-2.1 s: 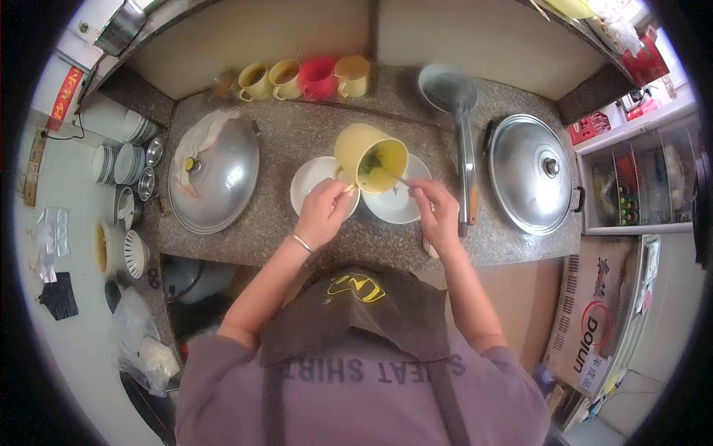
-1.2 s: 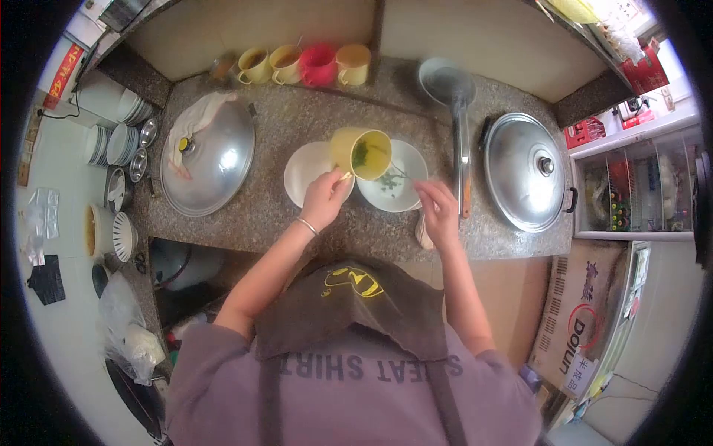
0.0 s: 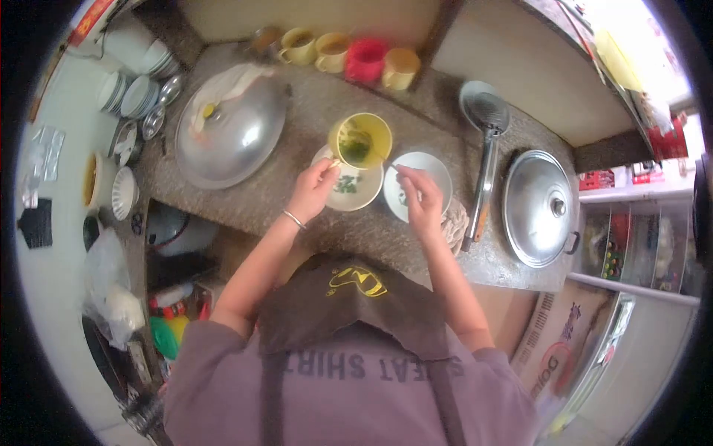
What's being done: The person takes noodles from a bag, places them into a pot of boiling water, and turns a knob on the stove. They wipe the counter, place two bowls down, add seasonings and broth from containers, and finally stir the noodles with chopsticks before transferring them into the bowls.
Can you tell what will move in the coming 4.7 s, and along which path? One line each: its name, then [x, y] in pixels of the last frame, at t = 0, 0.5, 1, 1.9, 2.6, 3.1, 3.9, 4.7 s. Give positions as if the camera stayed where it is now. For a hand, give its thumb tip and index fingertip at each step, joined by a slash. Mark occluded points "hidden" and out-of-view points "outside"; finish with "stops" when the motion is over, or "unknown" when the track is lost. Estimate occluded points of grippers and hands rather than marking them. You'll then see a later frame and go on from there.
pale yellow mug of scallions: [361, 142] [446, 82] [442, 74] stops
long dark chopsticks: [410, 111] [410, 111] [410, 111] [412, 135] [509, 250] [472, 281] [482, 246] [487, 212]
orange-yellow seasoning mug: [400, 68] [400, 68] [400, 68] [400, 68] [400, 68] [400, 68] [397, 81] [390, 128]
small pale seasoning spoon: hidden hidden hidden hidden hidden hidden [383, 84] [410, 142]
left hand: [335, 170]/[336, 167] [442, 98]/[437, 93] [394, 126]/[402, 114] [393, 125]/[395, 122] [449, 144]/[456, 118] [387, 100]/[377, 89] [387, 97]/[387, 103] [367, 167]/[365, 162]
right hand: [406, 183]/[404, 168] [455, 250]/[465, 239] [467, 209]/[469, 203] [448, 151]/[449, 146] [500, 317]/[494, 317] [453, 340]/[456, 338] [480, 294]/[491, 285] [425, 158]/[427, 143]

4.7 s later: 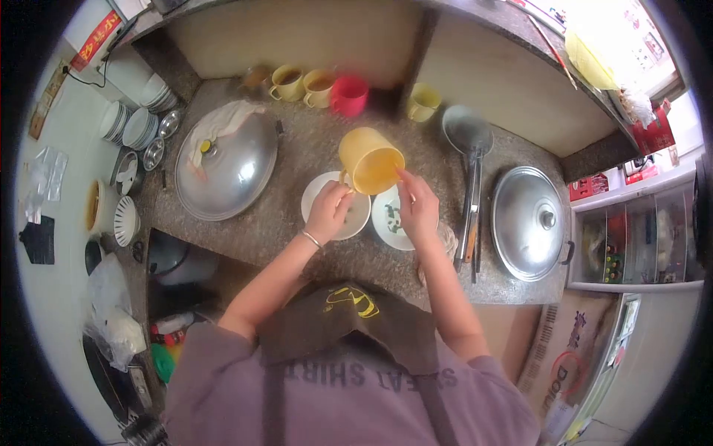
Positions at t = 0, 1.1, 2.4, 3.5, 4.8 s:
orange-yellow seasoning mug: [371, 159] [383, 183] [339, 161] [383, 101] [383, 101]
small pale seasoning spoon: [396, 171] [431, 211] [368, 179] [375, 103] hidden
yellow mug of dark sauce: [286, 83] [286, 83] [286, 83] [288, 82] [288, 205]
left hand: [351, 198]/[349, 193] [368, 206]/[364, 204] [317, 186]/[319, 191] [284, 89]/[283, 91] [279, 224]/[277, 228]
right hand: [403, 186]/[404, 172] [453, 231]/[449, 225] [364, 193]/[364, 171] [428, 307]/[434, 301] [341, 203]/[342, 198]

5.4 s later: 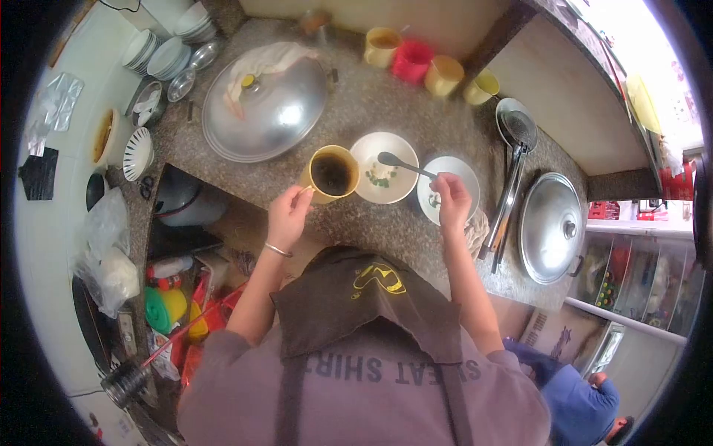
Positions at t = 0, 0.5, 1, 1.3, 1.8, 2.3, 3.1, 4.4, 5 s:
yellow mug of dark sauce: [331, 174] [384, 177] [436, 187] [424, 187] [437, 197] [414, 185] [351, 166] [349, 166] [330, 174]
dark sauce spoon: [405, 165] [423, 183] [462, 200] [477, 211] [456, 209] [471, 201] [459, 188] [474, 193] [424, 169]
left hand: [310, 192]/[310, 196] [361, 191]/[356, 195] [411, 194]/[407, 193] [398, 192]/[393, 195] [416, 205]/[408, 205] [388, 193]/[384, 194] [324, 181]/[323, 186] [321, 183]/[322, 188] [305, 195]/[308, 198]
right hand: [442, 179]/[439, 176] [451, 200]/[453, 195] [484, 222]/[481, 219] [497, 235]/[497, 232] [474, 223]/[475, 218] [496, 227]/[494, 224] [489, 214]/[487, 210] [496, 219]/[496, 216] [452, 191]/[453, 187]

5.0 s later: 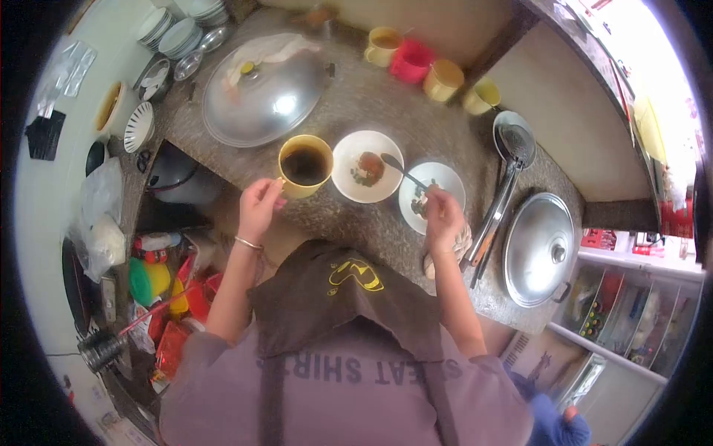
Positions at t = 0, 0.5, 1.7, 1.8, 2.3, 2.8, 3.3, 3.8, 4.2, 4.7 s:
yellow mug of dark sauce: [304, 165] [323, 81] [354, 33] stops
metal cup of brown sauce: [321, 19] [321, 19] [325, 18] [325, 17] [303, 22] [318, 131] [337, 167] [320, 175] [330, 177] [329, 179]
metal sauce spoon: hidden hidden hidden hidden hidden hidden [370, 181] [384, 174] [348, 188] [383, 176]
left hand: [279, 183]/[283, 186] [295, 89]/[300, 96] [310, 15]/[306, 21] [305, 17]/[308, 22] [270, 24]/[265, 34] [284, 136]/[285, 147] [304, 176]/[300, 183] [290, 188]/[287, 197] [298, 188]/[296, 196] [298, 189]/[295, 196]
right hand: [431, 196]/[431, 193] [349, 128]/[364, 106] [338, 179]/[347, 174] [337, 183]/[345, 177] [323, 60]/[349, 48] [313, 137]/[309, 127] [407, 199]/[399, 191] [408, 213]/[406, 201] [376, 214]/[373, 205] [412, 219]/[409, 205]

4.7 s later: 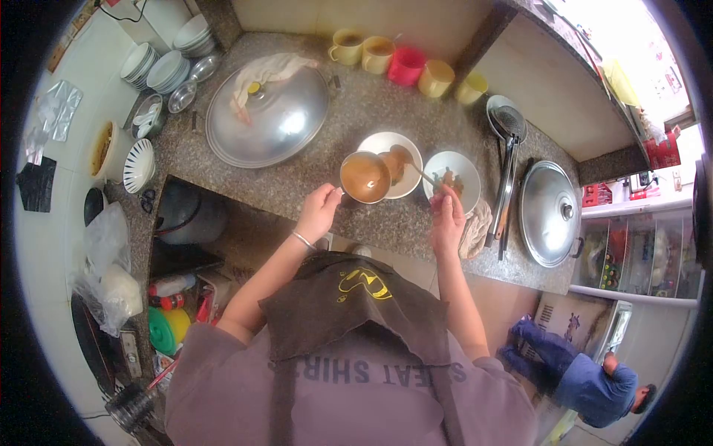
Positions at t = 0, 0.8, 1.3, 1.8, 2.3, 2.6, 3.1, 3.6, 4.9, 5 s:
metal cup of brown sauce: [365, 178] [366, 179] [370, 179] [364, 185] [408, 193] [439, 195] [441, 196] [447, 197] stops
metal sauce spoon: [416, 166] [411, 168] [398, 187] [418, 162] [454, 199] [455, 208] [486, 195] [459, 204] [488, 193] [477, 199]
left hand: [338, 192]/[335, 200] [340, 194]/[337, 201] [344, 190]/[339, 197] [339, 197]/[334, 207] [379, 202]/[376, 210] [413, 202]/[407, 205] [418, 202]/[410, 206] [423, 201]/[414, 206] stops
right hand: [449, 198]/[443, 188] [445, 197]/[438, 186] [422, 197]/[415, 189] [448, 194]/[443, 182] [482, 210]/[477, 199] [479, 223]/[474, 215] [499, 230]/[499, 219] [483, 227]/[479, 218] [504, 227]/[503, 215] [492, 225]/[490, 213]

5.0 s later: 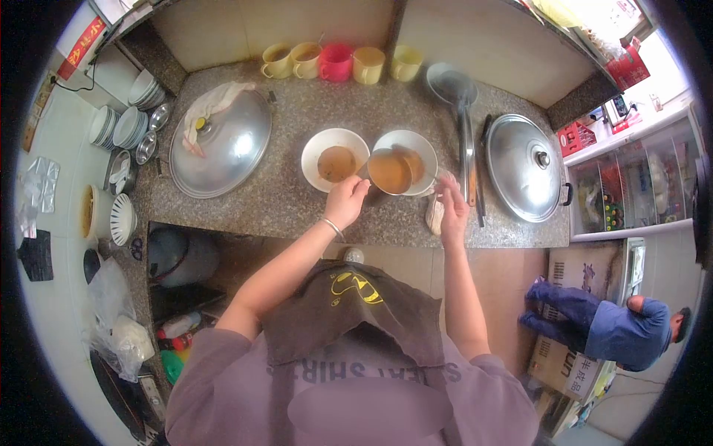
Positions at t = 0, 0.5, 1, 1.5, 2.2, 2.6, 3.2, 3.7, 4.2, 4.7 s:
metal cup of brown sauce: [390, 172] [387, 170] [371, 176] [331, 154] [234, 58] [249, 57] stops
metal sauce spoon: [423, 168] [426, 162] [430, 161] [364, 146] hidden hidden hidden hidden hidden hidden
long metal ladle: [463, 139] [463, 139] [463, 139] [463, 139] [463, 139] [463, 139] [464, 139] [464, 124] [445, 134] [457, 191]
long beige cloth: [212, 105] [212, 105] [212, 105] [212, 105] [212, 105] [212, 105] [212, 105] [217, 101] [210, 135] [210, 125]
left hand: [367, 182]/[360, 192] [364, 182]/[359, 191] [346, 190]/[345, 197] [302, 167]/[304, 176] [218, 68]/[217, 74] [233, 65]/[235, 68] [209, 109]/[206, 97] [200, 123]/[197, 122] [189, 134]/[187, 122] [185, 113]/[181, 102]
right hand: [446, 190]/[442, 179] [456, 191]/[449, 181] [455, 190]/[452, 179] [411, 157]/[404, 149] [359, 152]/[373, 146] [389, 183]/[404, 177] [462, 203]/[470, 196] [463, 189]/[465, 187] [423, 210]/[423, 211] [411, 247]/[412, 245]

